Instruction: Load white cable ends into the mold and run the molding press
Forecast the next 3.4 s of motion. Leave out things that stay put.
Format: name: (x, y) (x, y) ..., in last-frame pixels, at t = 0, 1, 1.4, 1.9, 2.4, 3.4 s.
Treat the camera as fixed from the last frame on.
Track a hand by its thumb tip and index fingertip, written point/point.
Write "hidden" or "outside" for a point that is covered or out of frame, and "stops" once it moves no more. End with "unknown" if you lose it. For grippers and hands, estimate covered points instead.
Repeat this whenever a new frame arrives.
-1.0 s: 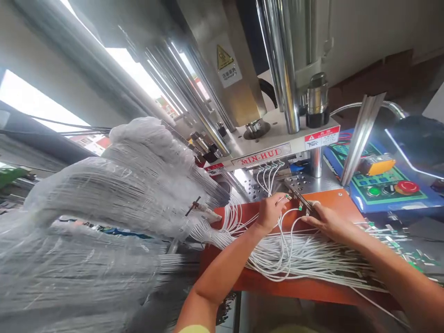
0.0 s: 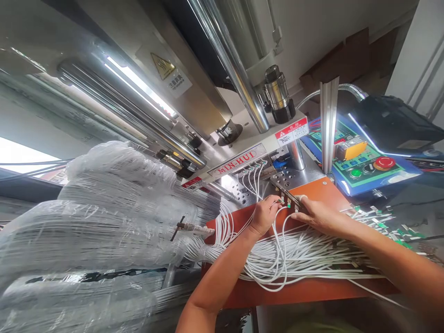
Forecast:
left hand: (278, 204)/(283, 202) (277, 203)/(283, 202) (277, 203)/(284, 202) (277, 201)/(284, 200) (272, 196)/(279, 197) (274, 197)/(278, 199)

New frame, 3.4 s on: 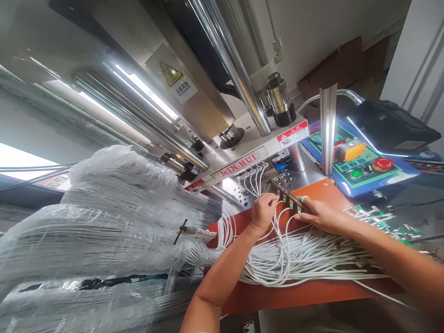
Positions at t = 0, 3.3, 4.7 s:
metal mold insert bar: (291, 197) (306, 210) (306, 210)
left hand: (276, 199)/(281, 201) (254, 181)/(260, 184) (279, 203)/(286, 194)

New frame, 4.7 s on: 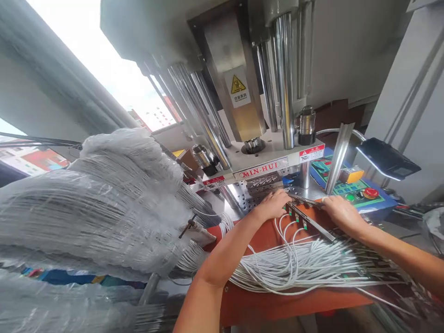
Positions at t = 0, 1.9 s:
small bunch of white cables: (284, 237) (266, 204)
left hand: (286, 212)/(293, 205) (249, 182)/(252, 179)
right hand: (323, 207)/(323, 208) (276, 177)/(274, 180)

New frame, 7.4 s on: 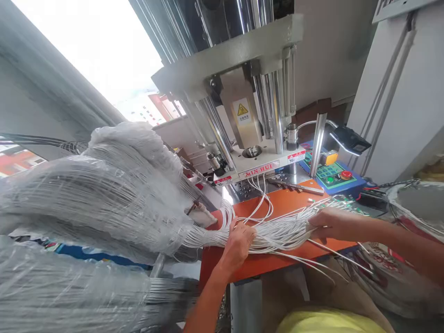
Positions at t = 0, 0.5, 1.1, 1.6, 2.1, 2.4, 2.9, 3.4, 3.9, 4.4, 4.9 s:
metal mold insert bar: (297, 187) (297, 187) (286, 176) (285, 179) (285, 184) stops
small bunch of white cables: hidden hidden (279, 205) (277, 208) (277, 210) (279, 218) (278, 220) stops
large bundle of white cables: (286, 231) (286, 224) (298, 216) stops
left hand: (252, 229)/(255, 233) (308, 213)/(298, 195) (291, 189)/(290, 191) (286, 187)/(286, 192) (287, 189)/(287, 192) (288, 197)/(289, 197) stops
right hand: (306, 220)/(316, 226) (302, 209)/(299, 213) (301, 190)/(287, 177) (297, 192)/(292, 190) (292, 195)/(289, 194) stops

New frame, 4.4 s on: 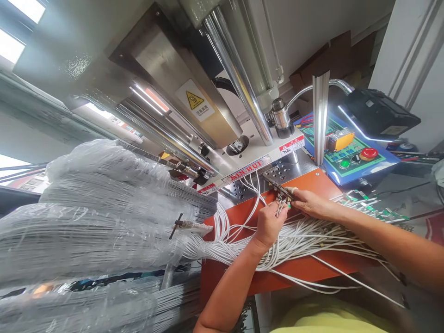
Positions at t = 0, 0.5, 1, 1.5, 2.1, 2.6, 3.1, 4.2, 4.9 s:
small bunch of white cables: (276, 243) (276, 244) (276, 242) (274, 227) (268, 228) (269, 232) (270, 236) (267, 227) (268, 228)
left hand: (286, 208)/(288, 207) (287, 207)/(289, 206) (289, 207)/(290, 206) (275, 196)/(277, 193) (270, 192)/(264, 190) (277, 198)/(280, 199) (283, 201)/(285, 202) (269, 191)/(267, 193) (269, 192)/(265, 193)

